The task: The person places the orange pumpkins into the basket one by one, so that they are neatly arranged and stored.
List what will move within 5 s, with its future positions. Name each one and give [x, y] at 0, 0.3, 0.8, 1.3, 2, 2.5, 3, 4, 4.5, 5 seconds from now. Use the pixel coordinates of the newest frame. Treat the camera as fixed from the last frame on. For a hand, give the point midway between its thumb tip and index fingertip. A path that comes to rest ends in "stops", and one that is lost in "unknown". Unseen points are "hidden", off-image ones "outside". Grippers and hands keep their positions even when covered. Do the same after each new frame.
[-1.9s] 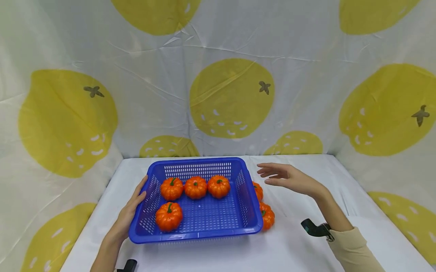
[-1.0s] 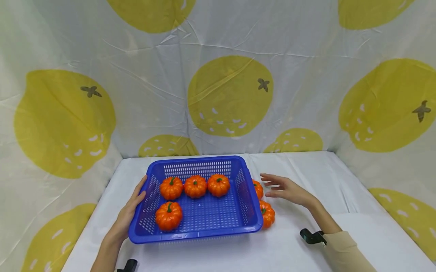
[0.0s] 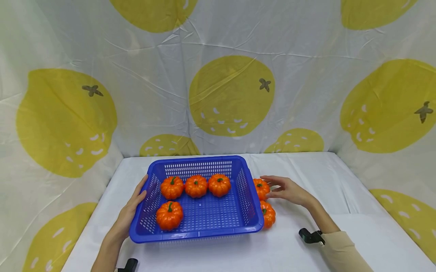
small orange pumpkin: [260, 189] [261, 189] [265, 190] [274, 183] [248, 177] [220, 187] [206, 201] [206, 209] [203, 210] [195, 214]
right hand: [268, 187] [267, 188] [272, 189] [281, 182] [255, 175] [223, 186] [207, 200] [209, 207] [208, 208] [203, 209]

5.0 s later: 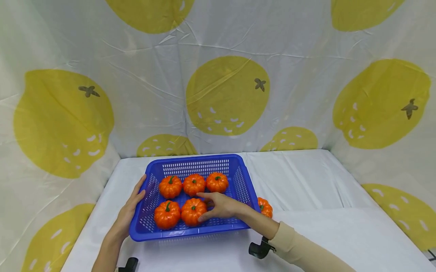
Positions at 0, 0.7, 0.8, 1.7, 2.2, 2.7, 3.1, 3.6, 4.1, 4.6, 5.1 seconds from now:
small orange pumpkin: [264, 209] [264, 209] [264, 209] [264, 209] [266, 210] [267, 210] [268, 209] [273, 210] [277, 193] [259, 181] [235, 185]
right hand: [201, 207] [234, 183] [249, 179] [270, 210] [267, 209] [268, 210] [272, 208] [277, 208] [281, 190] [265, 180] [238, 183]

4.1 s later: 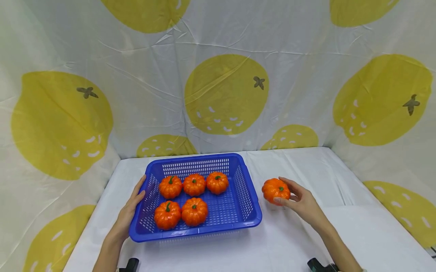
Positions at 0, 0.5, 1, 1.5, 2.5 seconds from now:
small orange pumpkin: [276, 192] [258, 181] [233, 185] [220, 196] [220, 205]
right hand: [282, 189] [265, 179] [237, 183] [222, 194] [223, 203]

